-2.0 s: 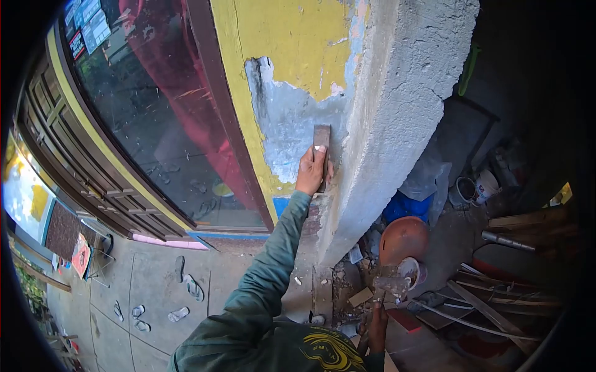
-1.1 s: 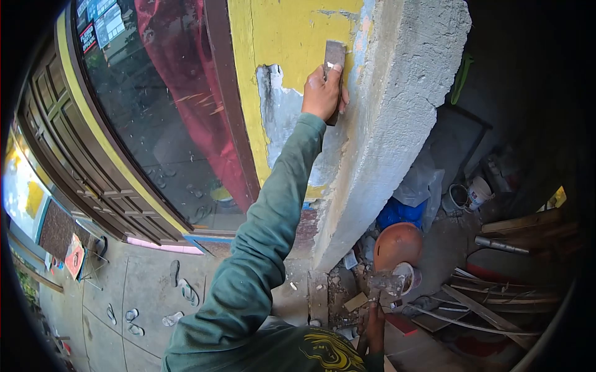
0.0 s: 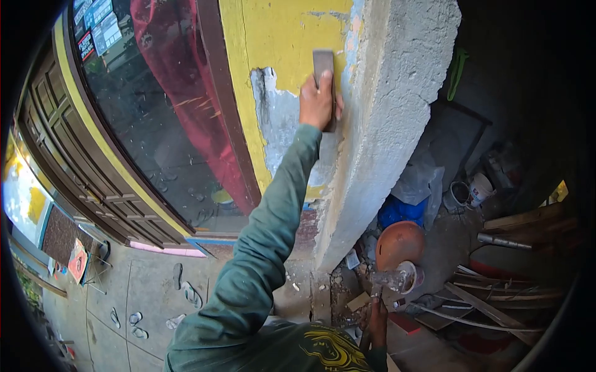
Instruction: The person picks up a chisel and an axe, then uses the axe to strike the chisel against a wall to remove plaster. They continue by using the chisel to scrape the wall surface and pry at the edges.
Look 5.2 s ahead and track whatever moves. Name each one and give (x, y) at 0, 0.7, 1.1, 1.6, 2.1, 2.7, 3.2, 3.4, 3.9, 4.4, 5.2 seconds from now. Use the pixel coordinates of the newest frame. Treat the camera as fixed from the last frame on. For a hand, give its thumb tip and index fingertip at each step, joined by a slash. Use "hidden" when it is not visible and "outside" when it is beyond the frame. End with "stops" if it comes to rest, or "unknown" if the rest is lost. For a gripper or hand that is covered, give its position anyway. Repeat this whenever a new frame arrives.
flat metal chisel: (325, 82) (332, 196) (335, 178) (337, 176) (341, 172) (337, 175) (338, 175) (339, 174) (337, 171) (324, 181) (332, 172)
small axe with wooden handle: (383, 283) (368, 280) (349, 259) (352, 206) (343, 210) (345, 252) (325, 243) (327, 228) (330, 221) (324, 243) (307, 234)
left hand: (329, 79)/(332, 90) (331, 184)/(336, 194) (336, 164)/(341, 174) (336, 160)/(344, 176) (341, 167)/(341, 174) (338, 162)/(339, 175) (339, 162)/(344, 171) (338, 163)/(344, 172) (337, 161)/(343, 170) (326, 170)/(332, 177) (333, 161)/(338, 170)
right hand: (376, 298)/(368, 304) (354, 290)/(349, 289) (332, 265)/(338, 259) (328, 202)/(339, 200) (329, 207)/(340, 203) (326, 250)/(336, 241) (322, 238)/(336, 227) (322, 238)/(336, 226) (323, 235)/(336, 224) (314, 253)/(328, 241) (306, 237)/(322, 221)

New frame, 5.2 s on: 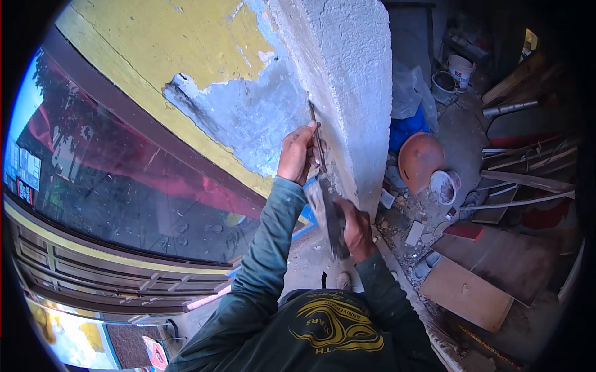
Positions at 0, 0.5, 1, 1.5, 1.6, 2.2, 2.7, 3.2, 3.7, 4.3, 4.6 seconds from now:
flat metal chisel: (317, 136) (314, 136) (312, 136) (309, 142) (309, 134) (314, 157) (330, 163) (330, 165) (331, 161) (332, 172) (329, 160)
small axe with wooden handle: (331, 216) (334, 213) (319, 215) (327, 215) (329, 212) (330, 225) (345, 234) (335, 233) (338, 212) (351, 225) (348, 223)
left hand: (310, 124)/(321, 129) (308, 126)/(321, 130) (305, 122)/(320, 127) (304, 130)/(318, 134) (304, 122)/(317, 126) (310, 145)/(322, 148) (328, 156)/(335, 161) (327, 156)/(335, 158) (327, 153)/(334, 157) (331, 166)/(337, 172) (328, 154)/(334, 159)
right hand: (333, 219)/(338, 194) (335, 230)/(343, 206) (323, 219)/(330, 194) (328, 234)/(335, 207) (329, 231)/(336, 204) (327, 237)/(337, 215) (339, 243)/(348, 226) (334, 236)/(342, 218) (335, 228)/(345, 212) (344, 234)/(352, 222) (341, 234)/(348, 221)

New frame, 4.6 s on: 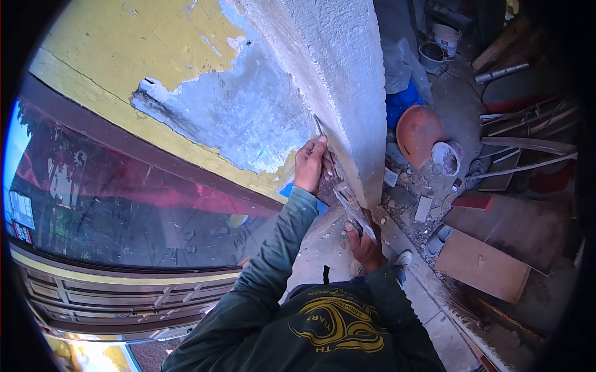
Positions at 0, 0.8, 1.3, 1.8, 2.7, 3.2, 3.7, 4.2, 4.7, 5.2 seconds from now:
flat metal chisel: (324, 145) (322, 145) (319, 134) (319, 130) (317, 132) (316, 131) (313, 135) (314, 135) (316, 130) (313, 129)
small axe with wooden handle: (355, 211) (346, 206) (345, 213) (341, 190) (344, 192) (344, 206) (358, 221) (350, 222) (334, 192) (344, 207)
left hand: (322, 138)/(330, 144) (317, 137)/(326, 142) (314, 127)/(324, 131) (316, 126)/(325, 130) (308, 122)/(319, 125) (308, 117)/(321, 122) (305, 124)/(317, 127) (308, 126)/(319, 129) (311, 122)/(320, 128) (309, 121)/(319, 123)
right hand: (348, 224)/(355, 208) (347, 220)/(353, 203) (340, 229)/(349, 207) (341, 208)/(348, 190) (344, 212)/(354, 194) (343, 217)/(350, 198) (344, 229)/(352, 210) (340, 233)/(348, 212) (335, 209)/(343, 188) (337, 211)/(345, 193)

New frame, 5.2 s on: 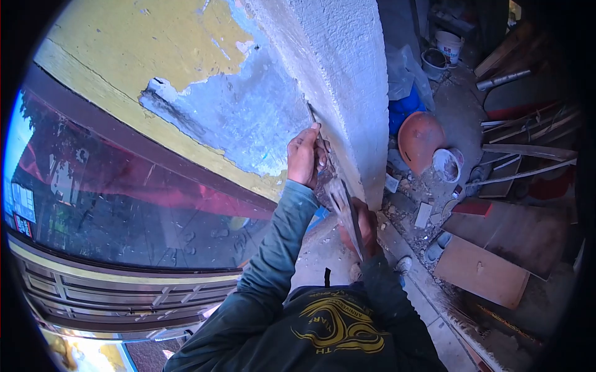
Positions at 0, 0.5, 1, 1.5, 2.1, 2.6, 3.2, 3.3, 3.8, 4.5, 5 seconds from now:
flat metal chisel: (318, 134) (319, 132) (319, 128) (316, 123) (312, 118) (334, 192) (348, 186) (348, 181) (345, 170) stops
small axe with wooden handle: (346, 210) (348, 209) (343, 205) (361, 204) (338, 185) (387, 236) (396, 240) (392, 238) (375, 240) (361, 218) (368, 227)
left hand: (313, 126)/(323, 128) (314, 127)/(325, 130) (316, 121)/(326, 130) (307, 112)/(322, 115) (304, 109)/(317, 112) (331, 182)/(335, 191) (345, 176)/(350, 183) (344, 172)/(348, 180) (343, 166)/(346, 174) stops
right hand: (339, 214)/(347, 196) (346, 221)/(351, 203) (340, 210)/(347, 195) (346, 217)/(356, 195) (339, 204)/(346, 188) (372, 252)/(384, 238) (382, 253)/(386, 245) (378, 251)/(383, 242) (358, 246)/(367, 237) (354, 229)/(354, 225) (347, 222)/(351, 217)

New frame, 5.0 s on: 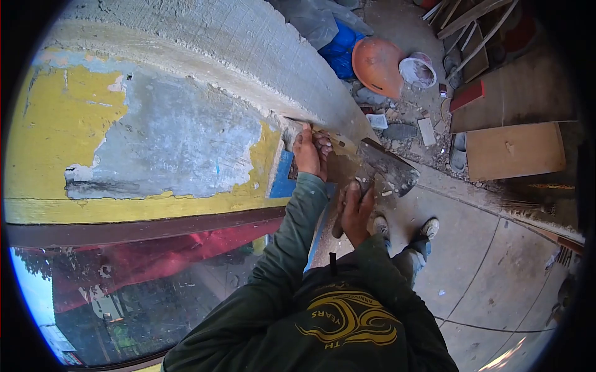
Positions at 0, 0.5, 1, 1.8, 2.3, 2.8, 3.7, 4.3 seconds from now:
flat metal chisel: (312, 127) (312, 125) (311, 124) (309, 128) (306, 124) (307, 124) (321, 141) (315, 130)
small axe with wooden handle: (372, 174) (372, 168) (358, 157) (376, 169) (352, 158) (357, 163) (380, 159) (386, 170)
left hand: (303, 125)/(313, 132) (303, 122)/(315, 128) (302, 122)/(316, 128) (299, 124)/(311, 130) (298, 122)/(310, 128) (296, 122)/(309, 129) (312, 133)/(321, 142) (305, 124)/(313, 131)
right hand: (345, 182)/(348, 175) (348, 179)/(347, 175) (353, 176)/(350, 177) (359, 185)/(354, 187) (344, 176)/(342, 175) (345, 175)/(344, 172) (360, 176)/(357, 177) (362, 179)/(355, 183)

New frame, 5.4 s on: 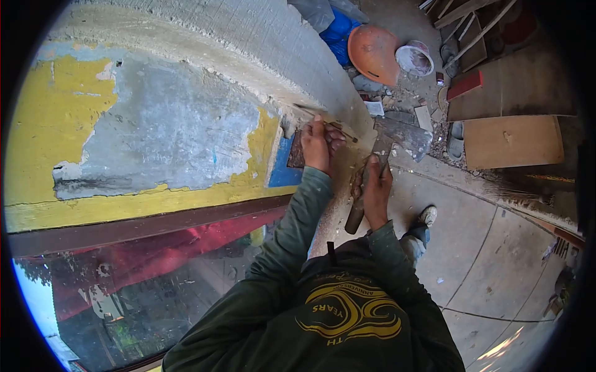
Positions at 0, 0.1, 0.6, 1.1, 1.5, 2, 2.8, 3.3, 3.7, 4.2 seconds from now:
flat metal chisel: (326, 122) (326, 125) (311, 113) (311, 112) (305, 115) (316, 122) (305, 120) (304, 116) (303, 115) (303, 111)
small axe with wooden handle: (388, 147) (387, 148) (360, 146) (372, 142) (347, 134) (381, 147) (380, 162) (380, 159) (396, 168) (390, 163)
left hand: (315, 116)/(324, 121) (316, 118)/(325, 122) (302, 110)/(311, 116) (298, 108)/(309, 113) (299, 112)/(310, 116) (306, 115)/(315, 124) (296, 112)/(304, 120) (295, 110)/(304, 116) stops
right hand: (374, 157)/(367, 165) (374, 159)/(367, 168) (349, 161)/(346, 162) (345, 158)/(344, 159) (340, 157)/(342, 151) (365, 168)/(363, 167) (362, 180)/(358, 180) (362, 177)/(355, 178) (377, 180)/(367, 178) (373, 175)/(364, 175)

